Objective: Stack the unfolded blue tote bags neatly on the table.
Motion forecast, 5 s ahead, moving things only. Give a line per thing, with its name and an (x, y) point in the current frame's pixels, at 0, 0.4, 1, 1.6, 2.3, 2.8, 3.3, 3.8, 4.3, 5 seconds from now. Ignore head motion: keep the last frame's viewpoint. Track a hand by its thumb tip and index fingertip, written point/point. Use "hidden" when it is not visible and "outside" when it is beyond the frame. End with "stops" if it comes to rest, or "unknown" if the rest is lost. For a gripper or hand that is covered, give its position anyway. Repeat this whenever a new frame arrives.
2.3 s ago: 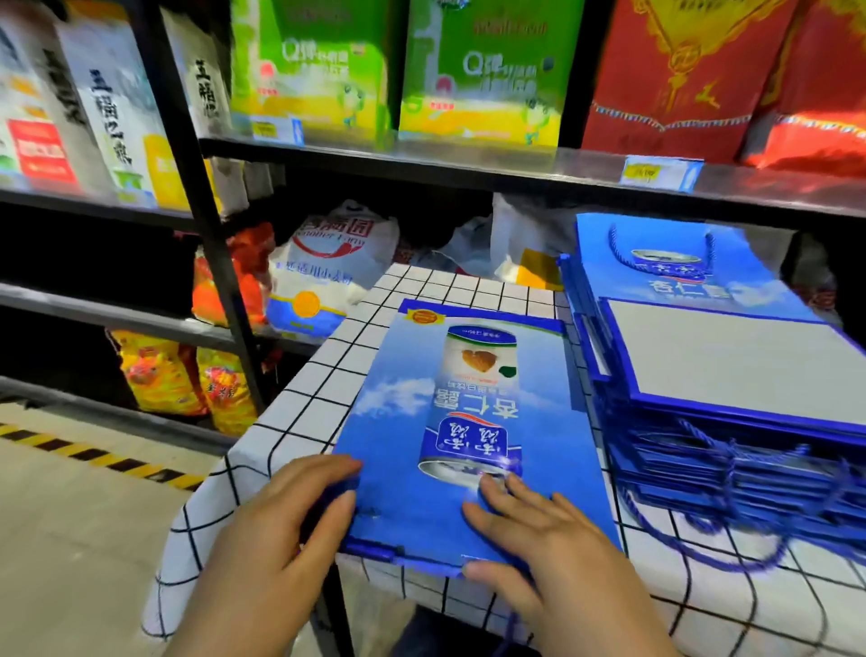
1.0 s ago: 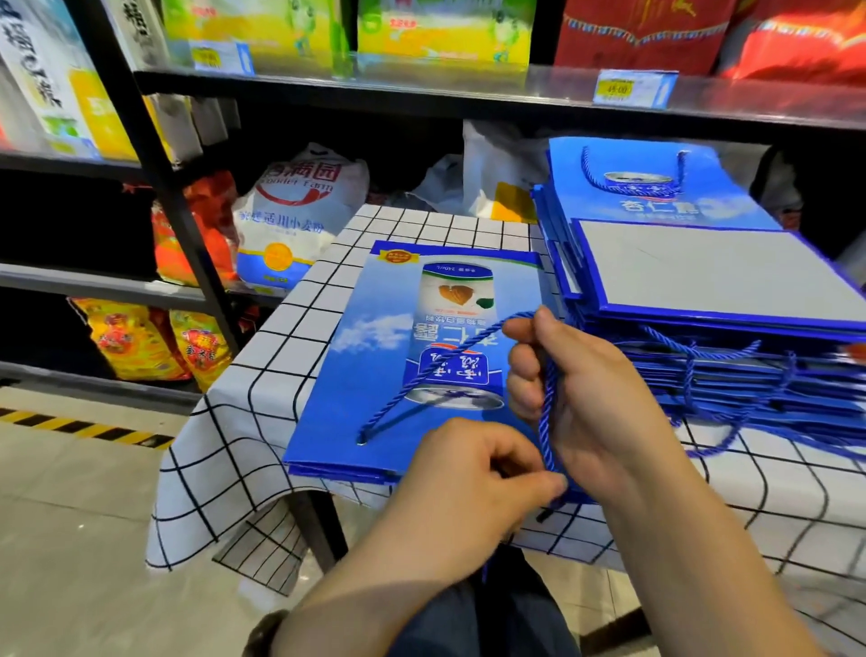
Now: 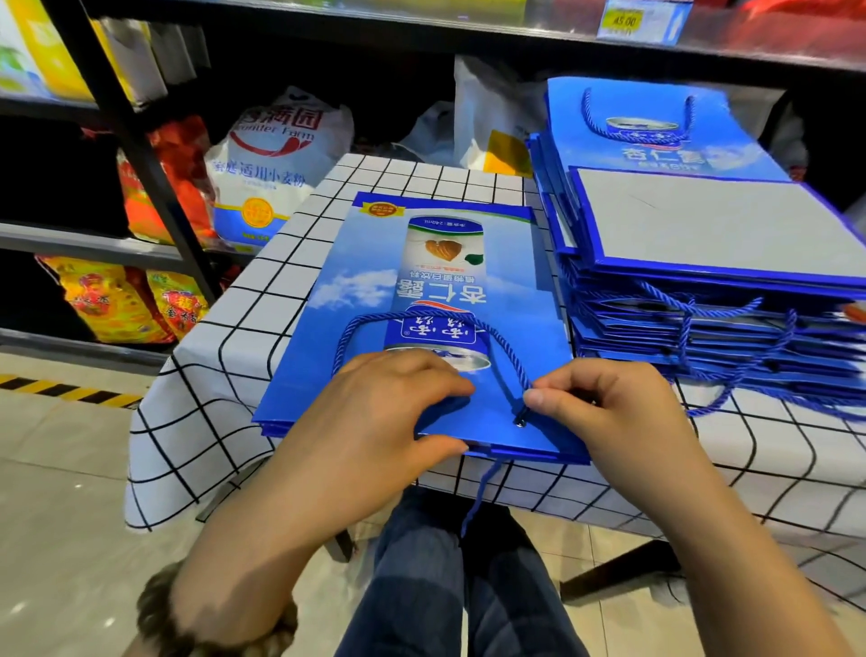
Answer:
blue paper tote bag: (433, 312) (434, 307) (434, 302) (435, 304) (430, 309) (410, 245) (400, 266) (423, 286) (425, 281) (426, 279)
left hand: (476, 445)/(474, 403) (471, 397)/(459, 396) (502, 405)/(492, 405) (509, 437)/(489, 450) (518, 441)/(478, 418) (393, 214)/(417, 219) (355, 343)/(348, 317) (415, 431)/(429, 467) (479, 323)/(492, 363) (487, 311)/(486, 292)
right hand: (517, 389)/(524, 406) (508, 406)/(496, 412) (530, 396)/(497, 388) (512, 417)/(496, 416) (509, 350)/(516, 359) (315, 424)/(331, 291) (420, 375)/(409, 321) (452, 387)/(468, 383) (449, 250)/(444, 264) (516, 361)/(513, 334)

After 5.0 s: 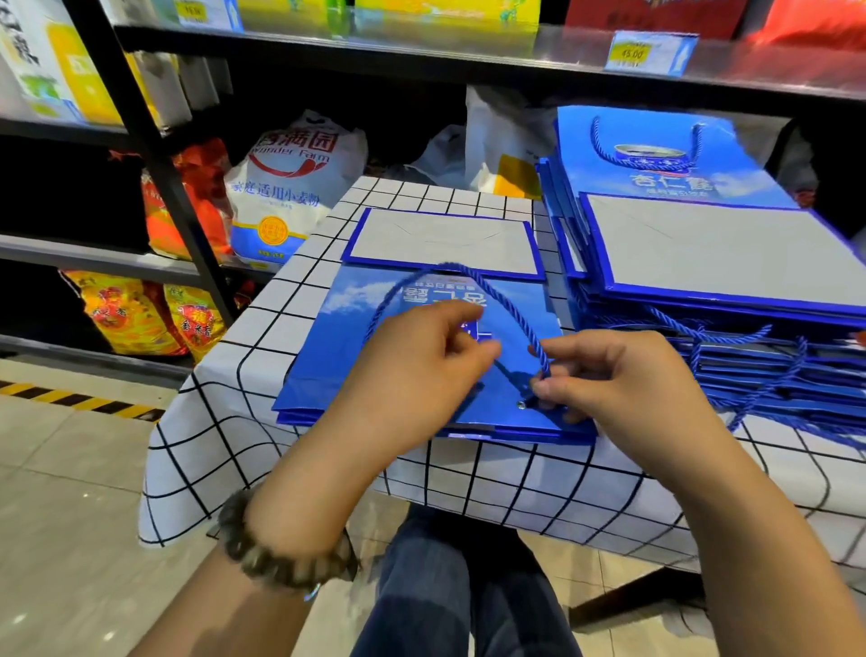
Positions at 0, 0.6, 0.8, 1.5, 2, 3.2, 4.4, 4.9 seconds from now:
blue paper tote bag: (440, 305) (439, 307) (440, 305) (439, 306) (435, 310) (379, 27) (691, 220) (684, 224)
stack of blue tote bags: (704, 260) (704, 260) (704, 260) (704, 260) (704, 260) (704, 260) (704, 260) (710, 277)
left hand: (499, 337)/(498, 317) (488, 405)/(473, 395) (486, 378)/(468, 376) (486, 405)/(485, 396) (516, 425)/(477, 408) (315, 222)/(93, 53) (637, 192)/(601, 174) (612, 205)/(596, 218)
right hand: (527, 385)/(524, 360) (515, 383)/(504, 355) (516, 378)/(491, 361) (528, 391)/(489, 355) (474, 398)/(494, 388) (573, 126)/(569, 124) (742, 200)/(779, 216) (747, 215)/(745, 223)

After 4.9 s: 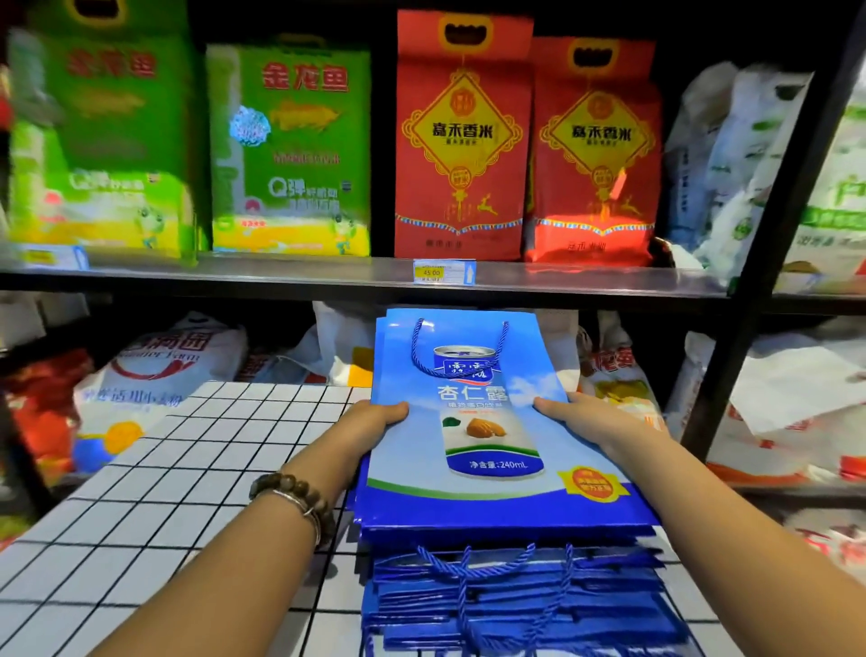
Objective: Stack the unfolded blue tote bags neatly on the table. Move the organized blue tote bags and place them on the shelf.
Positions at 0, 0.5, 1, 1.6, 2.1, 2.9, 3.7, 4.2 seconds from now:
blue paper tote bag: (480, 413) (483, 421) (482, 437) (473, 421) (482, 422) (474, 406) (47, 385) hidden
stack of blue tote bags: (494, 474) (487, 471) (477, 445) (478, 433) (487, 432) (476, 408) (26, 372) hidden
left hand: (409, 405)/(405, 414) (399, 404)/(403, 425) (408, 413)/(421, 424) (409, 392)/(418, 403) (418, 396)/(428, 419) (409, 382)/(415, 414) outside unknown
right hand: (530, 400)/(534, 405) (554, 406)/(542, 429) (532, 408)/(535, 464) (535, 406)/(549, 443) (540, 402)/(542, 438) (539, 383)/(537, 393) (200, 333)/(187, 335) outside

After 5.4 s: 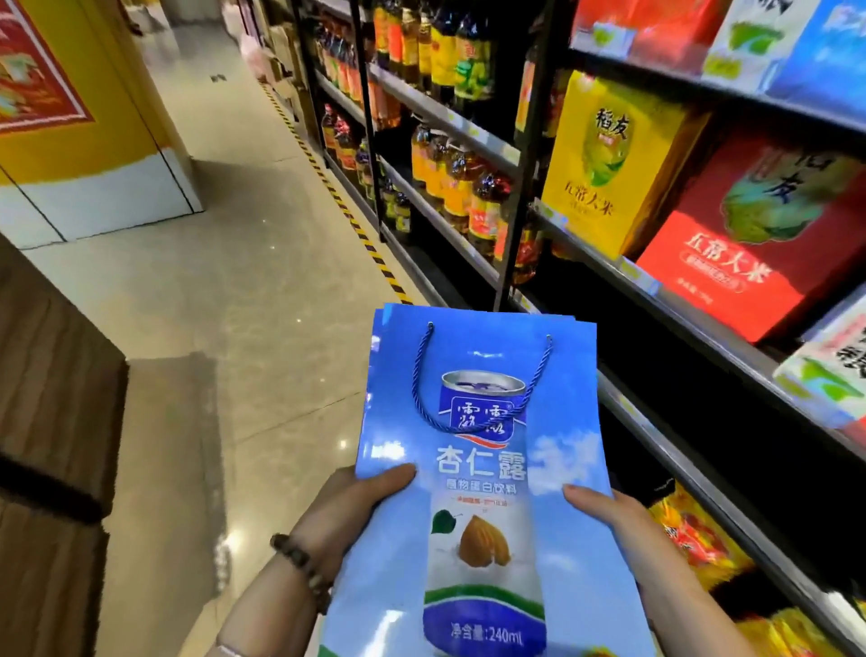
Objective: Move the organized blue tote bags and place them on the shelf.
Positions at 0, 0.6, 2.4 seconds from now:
blue paper tote bag: (482, 494) (503, 331) (597, 324)
stack of blue tote bags: (482, 512) (500, 335) (584, 338)
left hand: (415, 469)/(423, 477) (475, 306)/(476, 318) (585, 305)/(583, 310)
right hand: (558, 499)/(542, 493) (537, 338)/(540, 356) (615, 332)/(610, 335)

